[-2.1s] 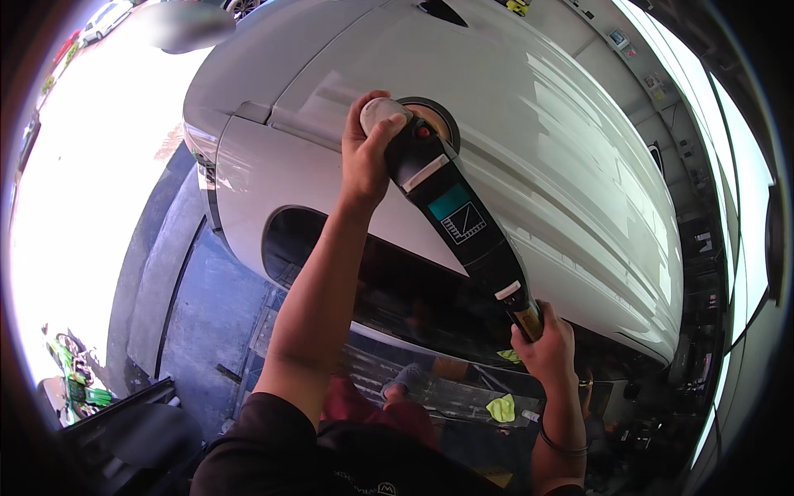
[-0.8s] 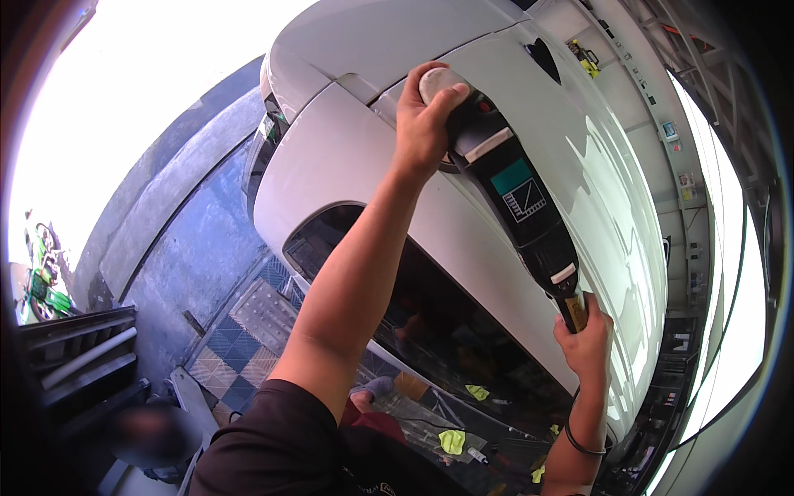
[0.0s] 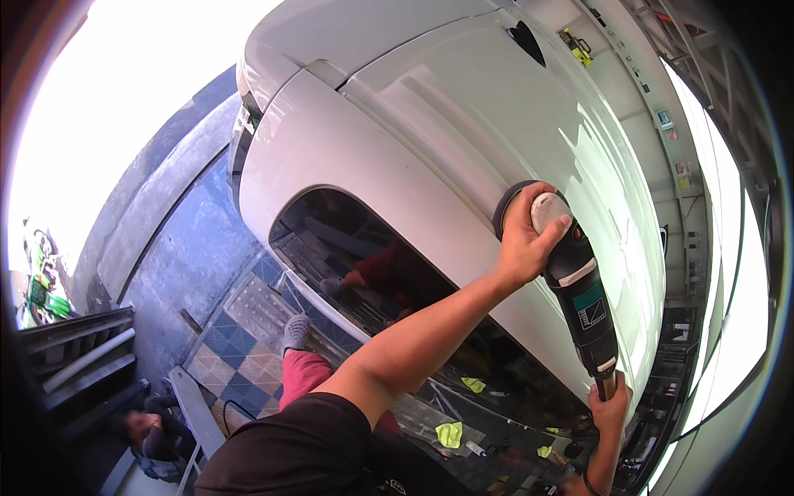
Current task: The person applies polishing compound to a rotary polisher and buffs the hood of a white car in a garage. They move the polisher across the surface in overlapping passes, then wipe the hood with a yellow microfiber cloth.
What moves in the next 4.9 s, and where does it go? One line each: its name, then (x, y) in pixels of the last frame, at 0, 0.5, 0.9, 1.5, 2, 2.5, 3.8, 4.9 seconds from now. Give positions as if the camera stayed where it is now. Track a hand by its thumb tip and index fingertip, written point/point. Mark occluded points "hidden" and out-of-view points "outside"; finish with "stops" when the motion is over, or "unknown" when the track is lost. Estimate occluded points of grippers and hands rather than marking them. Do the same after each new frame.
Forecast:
black Rupes rotary polisher: (578, 291) (455, 151) (397, 89) (411, 80) (478, 126) (559, 241) (474, 118) (612, 376)
left hand: (563, 218)/(549, 189) (431, 28)/(430, 22) outside/(402, 13) outside/(423, 3) (470, 22)/(468, 47) (549, 117)/(550, 122) (449, 15)/(452, 8) (637, 320)/(639, 302)
right hand: (592, 392)/(612, 371) (468, 313)/(486, 290) (414, 289)/(426, 227) (452, 272)/(461, 190) (498, 335)/(513, 251) (567, 404)/(576, 350) (515, 289)/(519, 226) (563, 457)/(571, 435)

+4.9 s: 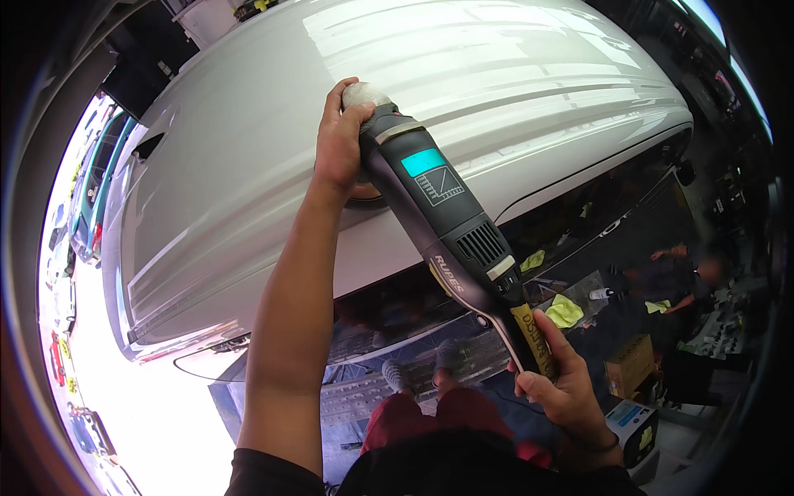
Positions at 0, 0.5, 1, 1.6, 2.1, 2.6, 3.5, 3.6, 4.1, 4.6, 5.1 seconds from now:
black Rupes rotary polisher: (434, 201) (354, 243) (538, 175) (548, 172) (552, 173) (643, 146) (483, 220) (492, 213) (585, 166) (640, 147) (553, 182)
left hand: (364, 105)/(358, 82) (286, 157)/(281, 123) (484, 85)/(465, 57) (501, 86)/(476, 60) (492, 84)/(468, 62) (629, 84)/(613, 66) (450, 120)/(418, 93) (468, 117)/(436, 91) (593, 93)/(574, 71) (656, 101)/(642, 83) (558, 106)/(538, 81)
right hand: (517, 380)/(526, 316) (452, 402)/(460, 331) (583, 321)/(579, 272) (594, 300)/(585, 258) (603, 287)/(589, 251) (660, 236)/(652, 230) (519, 322)/(513, 295) (525, 318)/(520, 295) (582, 264)/(577, 257) (621, 232)/(619, 228) (557, 288)/(554, 277)

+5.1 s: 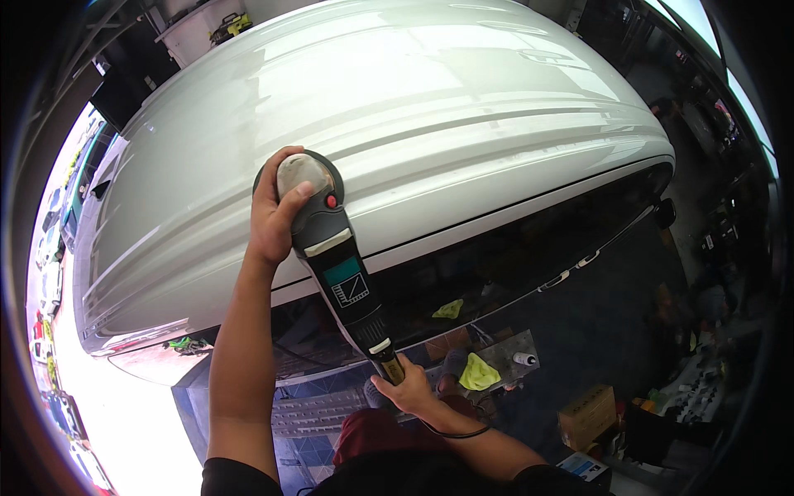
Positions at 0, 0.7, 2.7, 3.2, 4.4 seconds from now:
black Rupes rotary polisher: (340, 270) (391, 234) (438, 181) (450, 184) (543, 158)
left hand: (306, 186)/(302, 151) (358, 130)/(353, 109) (405, 83)/(385, 63) (410, 84)/(390, 69) (516, 81)/(489, 65)
right hand: (373, 378)/(382, 363) (420, 362)/(430, 347) (468, 308)/(478, 304) (487, 300)/(497, 289) (575, 259)/(576, 249)

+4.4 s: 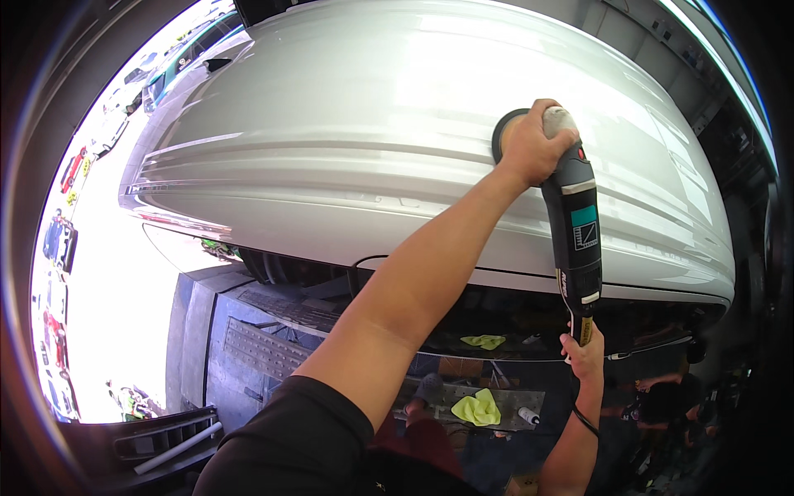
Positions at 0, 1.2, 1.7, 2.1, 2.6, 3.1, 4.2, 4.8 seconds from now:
black Rupes rotary polisher: (574, 223) (223, 179) (354, 184) (244, 170) (142, 167) (114, 171) (120, 155) (136, 160)
left hand: (573, 135)/(557, 111) (194, 122)/(202, 110) (309, 105)/(319, 88) (209, 119)/(217, 105) (134, 134)/(140, 129) (118, 145)/(125, 145) (132, 132)/(138, 132) (152, 127)/(158, 131)
right hand: (562, 338)/(569, 330) (266, 266)/(287, 251) (390, 316)/(401, 310) (289, 282)/(301, 272) (145, 218)/(161, 208) (101, 195)/(108, 179) (93, 175)/(101, 172) (106, 203)/(110, 193)

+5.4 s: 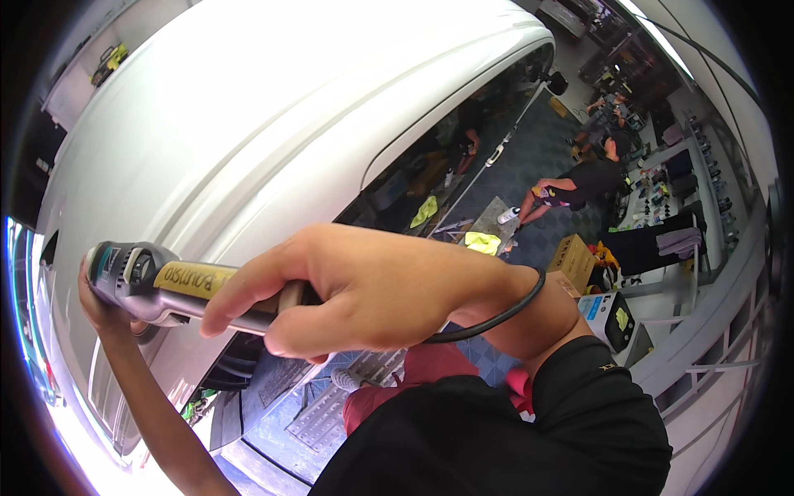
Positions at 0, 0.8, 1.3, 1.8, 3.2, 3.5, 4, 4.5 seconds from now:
black Rupes rotary polisher: (149, 283) (134, 379) (181, 262) (409, 92) (232, 305) (299, 209) (268, 221) (128, 358)
left hand: (87, 259)/(100, 247) (80, 358)/(74, 338) (104, 231)/(98, 209) (357, 33)/(348, 21) (142, 275)/(129, 251) (213, 154)/(195, 141) (180, 169)/(169, 157) (76, 327)/(76, 312)
right hand: (288, 338)/(233, 335) (263, 433)/(208, 422) (321, 344)/(287, 294) (495, 193)/(491, 162) (392, 367)/(370, 324) (441, 292)/(428, 243) (433, 297)/(411, 253) (205, 414)/(178, 361)

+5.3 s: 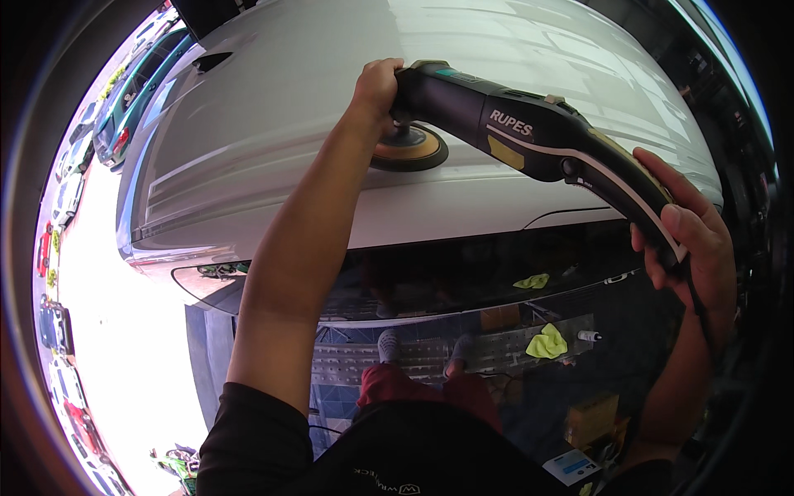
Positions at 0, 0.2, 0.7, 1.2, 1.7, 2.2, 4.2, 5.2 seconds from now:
black Rupes rotary polisher: (509, 124) (490, 122) (455, 92) (547, 126) (233, 160) (207, 227) (621, 281) (531, 161)
left hand: (397, 62)/(406, 69) (378, 62)/(390, 69) (339, 67)/(357, 69) (442, 62)/(424, 63) (179, 131)/(182, 126) (134, 162)/(144, 137) (629, 305)/(595, 265) (550, 75)/(549, 66)
right hand: (669, 201)/(635, 157) (650, 186)/(613, 142) (623, 99)/(583, 71) (681, 197)/(655, 159) (275, 192)/(284, 154) (322, 336)/(316, 288) (615, 337)/(624, 299) outside

